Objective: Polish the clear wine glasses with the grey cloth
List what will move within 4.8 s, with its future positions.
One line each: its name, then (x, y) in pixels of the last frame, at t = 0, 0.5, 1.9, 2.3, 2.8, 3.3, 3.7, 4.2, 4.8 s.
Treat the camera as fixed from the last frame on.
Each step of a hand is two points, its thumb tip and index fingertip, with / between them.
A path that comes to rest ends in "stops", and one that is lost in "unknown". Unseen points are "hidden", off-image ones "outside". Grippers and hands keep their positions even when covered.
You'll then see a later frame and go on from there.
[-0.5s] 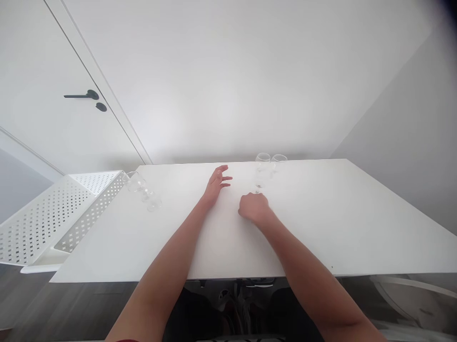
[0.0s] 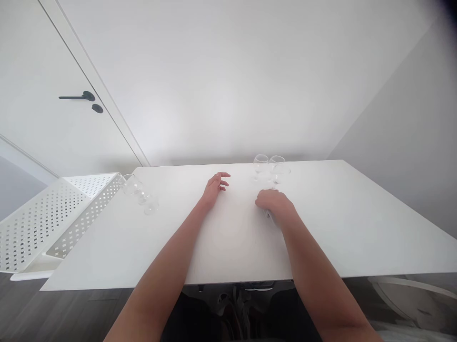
clear wine glass: (146, 201) (146, 201) (154, 194) (217, 170) (203, 172) (204, 172) (205, 171) (208, 171) (214, 170)
grey cloth: (270, 215) (272, 219) hidden (227, 197) (221, 191) (221, 193) (220, 191) (215, 189) (222, 184)
left hand: (219, 173)/(229, 177) (219, 173)/(229, 180) (202, 171)/(203, 173) (219, 173)/(221, 171) (197, 167)/(203, 164) (203, 168)/(206, 163) (204, 168)/(207, 162) (206, 168)/(207, 162) (214, 171)/(213, 164)
right hand: (265, 206)/(262, 208) (264, 207)/(261, 210) (154, 197)/(155, 195) (224, 175)/(225, 178) (224, 184)/(228, 175) (220, 179)/(221, 176) (220, 178)/(223, 176) (214, 185)/(212, 173) (222, 178)/(216, 174)

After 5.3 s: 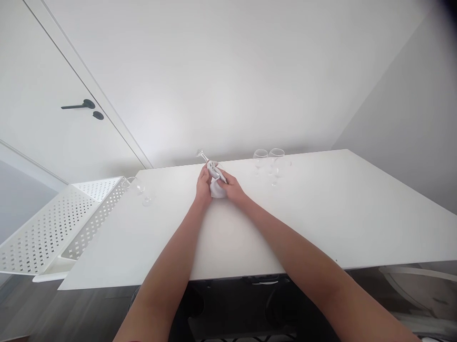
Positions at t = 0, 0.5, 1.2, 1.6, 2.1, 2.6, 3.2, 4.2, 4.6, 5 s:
clear wine glass: (211, 166) (208, 168) (212, 165) (215, 168) (226, 177) (221, 169) (226, 169) (233, 175) (231, 177) (220, 168)
grey cloth: (217, 184) (218, 182) (225, 178) (226, 177) (237, 173) (238, 166) (232, 168) (238, 170) (236, 174) (226, 173)
left hand: (208, 167)/(212, 163) (209, 166)/(213, 164) (212, 168)/(213, 162) (219, 172)/(216, 162) (220, 173)/(230, 181) (220, 174)/(228, 173) (223, 172)/(225, 182) (232, 187)/(226, 191) (231, 182)/(229, 189) (219, 170)/(221, 181)
right hand: (217, 180)/(213, 169) (218, 179)/(215, 169) (225, 172)/(221, 172) (226, 170)/(224, 169) (236, 170)/(235, 165) (245, 164)/(240, 162) (238, 164)/(230, 161) (235, 169)/(232, 167) (239, 164)/(234, 169) (230, 170)/(227, 159)

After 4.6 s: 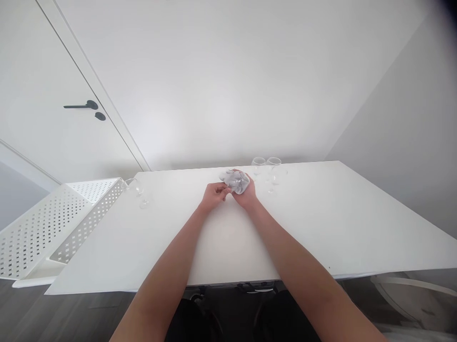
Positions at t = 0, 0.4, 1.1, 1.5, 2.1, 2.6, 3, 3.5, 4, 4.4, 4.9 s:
clear wine glass: (231, 182) (220, 174) (228, 183) (234, 184) (222, 174) (224, 180) (234, 183) (234, 181) (229, 177) stops
grey cloth: (236, 181) (227, 179) (230, 180) (241, 177) (225, 180) (223, 178) (242, 176) (243, 178) (233, 183) (236, 179) (231, 174)
left hand: (231, 188)/(229, 194) (219, 176)/(220, 186) (222, 192)/(217, 197) (232, 191)/(225, 199) (221, 177)/(221, 187) (220, 190)/(215, 194) (231, 191)/(223, 197) (232, 190)/(227, 196) (226, 181)/(226, 189) stops
right hand: (239, 171)/(234, 175) (230, 176)/(228, 165) (226, 180)/(223, 182) (241, 174)/(238, 180) (227, 177)/(226, 177) (223, 185)/(215, 182) (244, 176)/(238, 177) (250, 172)/(245, 173) (236, 175)/(231, 177) (243, 170)/(236, 170) (243, 167)/(234, 174)

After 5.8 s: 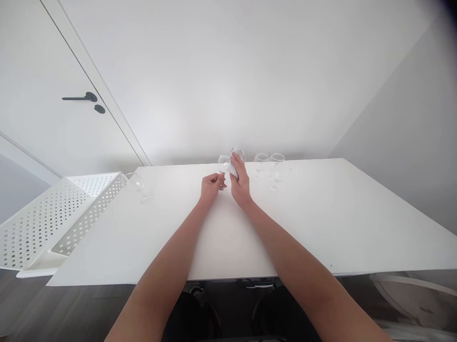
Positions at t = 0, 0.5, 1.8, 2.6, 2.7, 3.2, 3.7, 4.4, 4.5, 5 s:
clear wine glass: (224, 169) (237, 176) (238, 178) (224, 171) (226, 172) (223, 170) (218, 168) (201, 171) (200, 171) (207, 169)
grey cloth: (237, 161) (243, 171) (248, 175) (224, 171) (230, 170) (232, 180) (226, 178) (229, 173) (230, 173) (228, 177)
left hand: (224, 173)/(224, 182) (233, 185)/(226, 189) (233, 185)/(224, 190) (222, 179)/(221, 183) (223, 176)/(220, 183) (225, 174)/(225, 184) (218, 171)/(216, 177) (194, 166)/(197, 160) (194, 166)/(195, 159) (205, 167)/(203, 161)
right hand: (233, 173)/(229, 158) (245, 169)/(240, 167) (250, 167)/(246, 168) (227, 173)/(230, 159) (237, 169)/(237, 161) (235, 171)/(237, 176) (221, 178)/(224, 173) (239, 167)/(240, 177) (238, 168)/(238, 177) (242, 163)/(230, 168)

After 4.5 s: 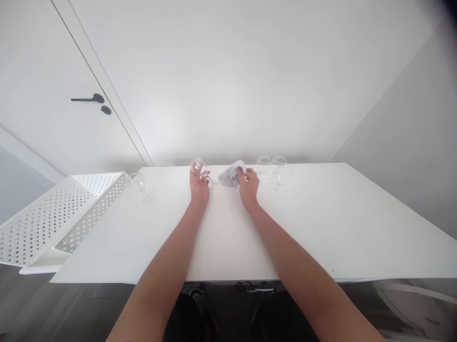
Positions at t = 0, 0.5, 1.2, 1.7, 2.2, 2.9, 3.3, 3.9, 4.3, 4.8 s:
clear wine glass: (201, 172) (208, 170) (212, 172) (215, 172) stops
grey cloth: (231, 175) (229, 179) (228, 178) (223, 184) (219, 191) (222, 190) (221, 190) (222, 189) (222, 188) (219, 195)
left hand: (196, 167)/(197, 161) (207, 168)/(205, 162) (215, 171)/(210, 164) (215, 171)/(212, 162) (219, 173)/(216, 164) (217, 172)/(215, 164) stops
right hand: (239, 170)/(240, 179) (243, 165)/(231, 169) (237, 171)/(235, 178) (222, 183)/(223, 182) (220, 185)/(223, 187) stops

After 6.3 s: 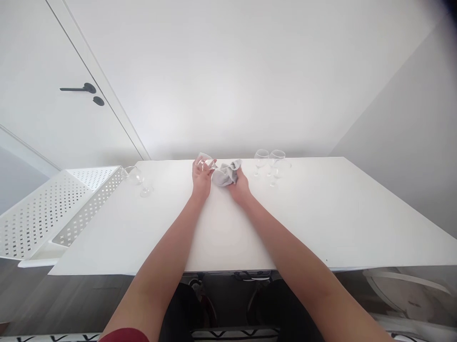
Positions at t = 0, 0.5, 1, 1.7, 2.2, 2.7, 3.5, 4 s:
grey cloth: (226, 173) (235, 168) (229, 171) (238, 165) (233, 175) (224, 177) (226, 177) (228, 175)
left hand: (207, 163)/(203, 158) (217, 168)/(209, 162) (215, 167)/(208, 159) (218, 168)/(212, 162) (214, 168)/(211, 162) (203, 162)/(208, 162) (207, 163)/(210, 160) (207, 163)/(211, 160)
right hand: (237, 164)/(232, 165) (232, 170)/(233, 164) (229, 170)/(229, 165) (234, 171)/(238, 163) (233, 166)/(232, 170) (222, 174)/(224, 172) (225, 173)/(225, 173) (223, 173)/(228, 172)

